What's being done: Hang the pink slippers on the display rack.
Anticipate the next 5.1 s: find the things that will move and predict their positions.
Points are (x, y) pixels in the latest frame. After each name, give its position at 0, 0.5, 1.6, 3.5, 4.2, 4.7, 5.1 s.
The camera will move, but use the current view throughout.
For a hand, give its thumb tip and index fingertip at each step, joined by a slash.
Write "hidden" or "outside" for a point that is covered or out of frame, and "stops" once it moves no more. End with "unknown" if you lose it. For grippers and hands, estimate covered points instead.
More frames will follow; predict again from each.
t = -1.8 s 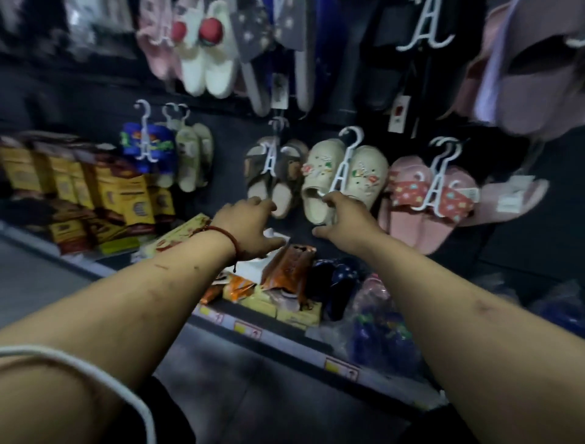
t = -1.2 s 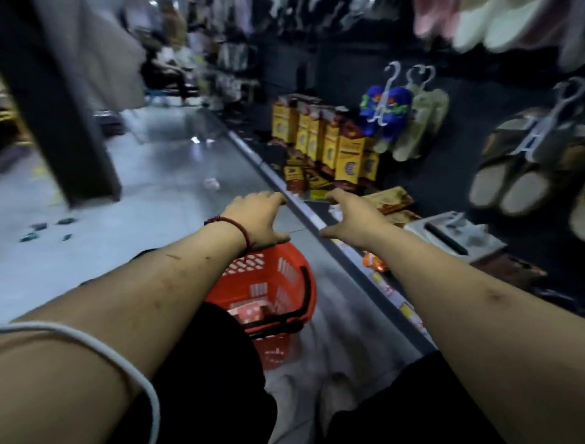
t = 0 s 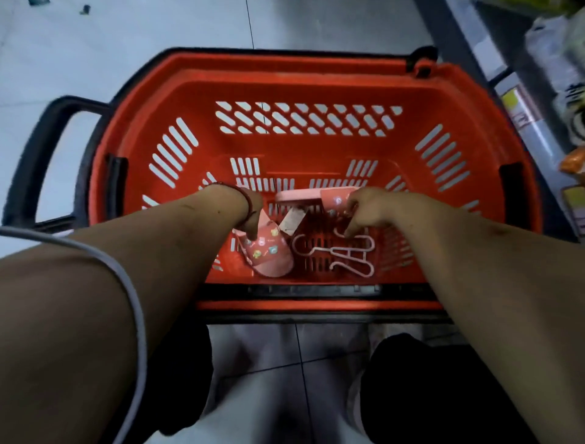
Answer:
pink cartoon-print slipper: (264, 244) (262, 240) (276, 251) hidden hidden hidden hidden
pink cartoon-print slipper: (322, 199) (317, 198) (301, 210) outside outside outside outside
white plastic slipper hanger: (340, 252) (340, 252) (340, 252) (524, 109) (465, 65) hidden hidden
left hand: (255, 235)/(242, 224) (256, 236)/(263, 234) (295, 217)/(285, 219) (315, 23)/(313, 36) outside outside outside
right hand: (343, 235)/(349, 214) (334, 217)/(339, 207) (336, 205)/(330, 200) (467, 130)/(496, 76) (452, 140)/(466, 128) outside outside

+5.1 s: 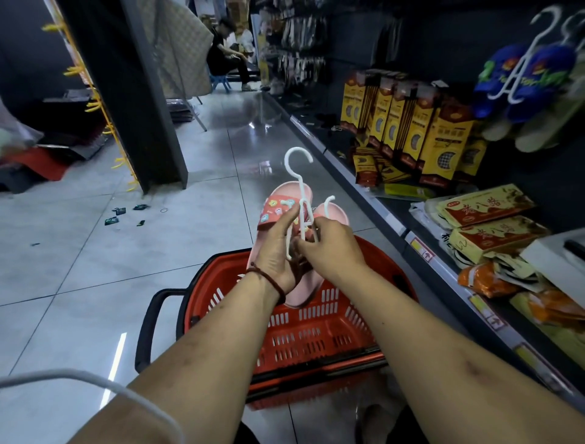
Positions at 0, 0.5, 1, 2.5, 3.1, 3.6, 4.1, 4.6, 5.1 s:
pink cartoon-print slipper: (309, 273) (329, 218) (327, 213) (345, 258) (300, 280) (295, 284) (302, 284) (303, 270) (290, 246)
pink cartoon-print slipper: (277, 216) (280, 213) (278, 210) (327, 212) (276, 231) (275, 230) (245, 266) (240, 270) (247, 271)
white plastic slipper hanger: (304, 209) (304, 206) (305, 210) (289, 268) (284, 269) (283, 266) (271, 265) (259, 252) (259, 243)
left hand: (305, 207)/(319, 217) (304, 209)/(317, 224) (300, 218)/(304, 218) (278, 257)/(282, 257) (273, 254)/(276, 253) (274, 240)/(265, 199) (257, 242)/(253, 233) (239, 231)/(232, 241) (233, 232)/(230, 241)
right hand: (296, 236)/(301, 235) (298, 225)/(289, 238) (310, 225)/(308, 246) (350, 209)/(347, 212) (300, 221)/(296, 224) (290, 232)/(289, 232) (311, 220)/(301, 223) (309, 210)/(307, 207) (299, 213)/(294, 210)

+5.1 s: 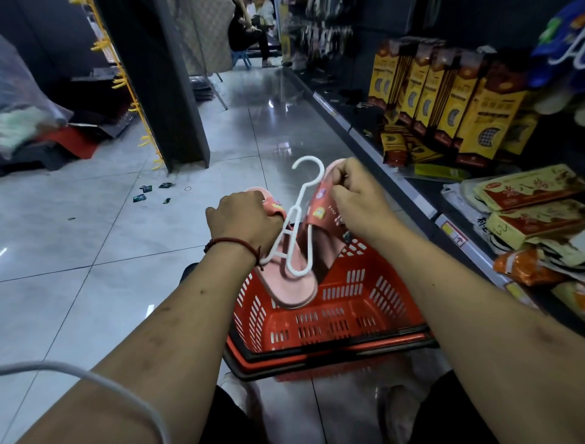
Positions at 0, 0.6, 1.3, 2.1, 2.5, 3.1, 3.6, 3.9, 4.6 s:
pink cartoon-print slipper: (326, 222) (325, 249) (338, 218) (313, 246) (318, 240) (429, 198) outside hidden hidden
pink cartoon-print slipper: (280, 247) (278, 248) (291, 269) (278, 266) (281, 259) (354, 207) outside outside hidden
white plastic slipper hanger: (294, 218) (293, 225) (314, 223) (293, 220) (297, 216) (418, 145) outside hidden hidden
left hand: (267, 206)/(263, 216) (270, 207)/(261, 209) (325, 228)/(309, 225) (293, 215)/(289, 219) (296, 205)/(290, 209) (394, 173)/(404, 125) outside unknown
right hand: (337, 188)/(333, 184) (297, 225)/(304, 214) (320, 220)/(318, 203) (316, 242)/(300, 213) (314, 216)/(323, 205) (423, 163)/(431, 175) outside unknown

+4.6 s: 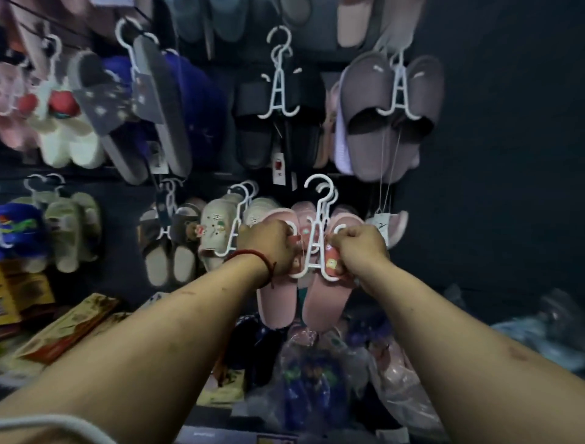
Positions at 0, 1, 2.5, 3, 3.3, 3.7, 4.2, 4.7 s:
pink cartoon-print slipper: (333, 272) (342, 252) stops
pink cartoon-print slipper: (278, 270) (305, 251) (305, 258) stops
white plastic slipper hanger: (317, 232) (328, 226) (335, 229) stops
left hand: (298, 238)/(286, 246) (318, 235)/(309, 234) unknown
right hand: (331, 236)/(335, 251) (338, 231)/(339, 237) unknown

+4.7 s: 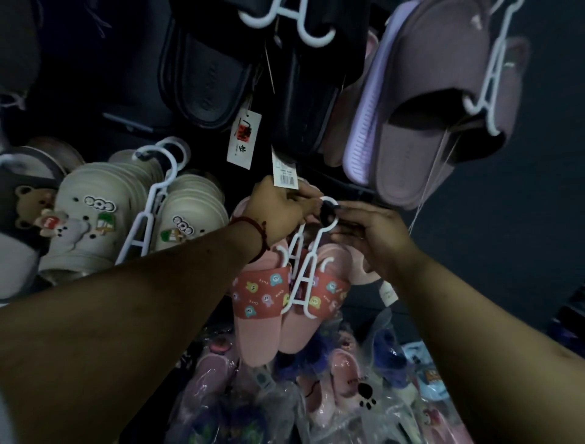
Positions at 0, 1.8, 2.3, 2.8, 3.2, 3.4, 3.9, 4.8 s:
left hand: (316, 204)/(314, 198) (150, 141)/(167, 138) (158, 147)/(170, 143) (138, 140)/(159, 138) (102, 132)/(109, 129) (88, 129)/(98, 123) outside outside

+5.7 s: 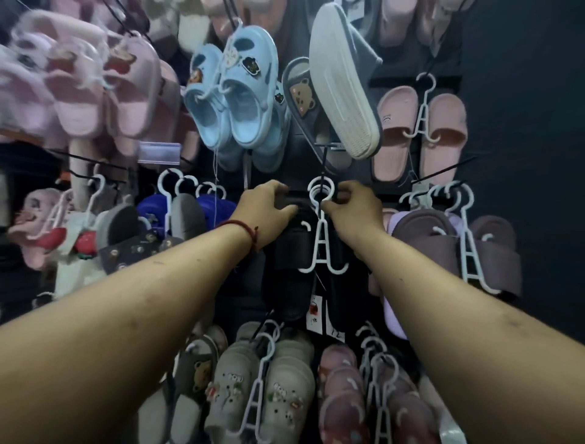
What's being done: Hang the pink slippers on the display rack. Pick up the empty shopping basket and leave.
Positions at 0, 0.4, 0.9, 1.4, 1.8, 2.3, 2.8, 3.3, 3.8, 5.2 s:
left hand: (298, 208)/(287, 192) (152, 346)/(139, 298) unknown
right hand: (322, 203)/(332, 192) (178, 319)/(211, 265) unknown

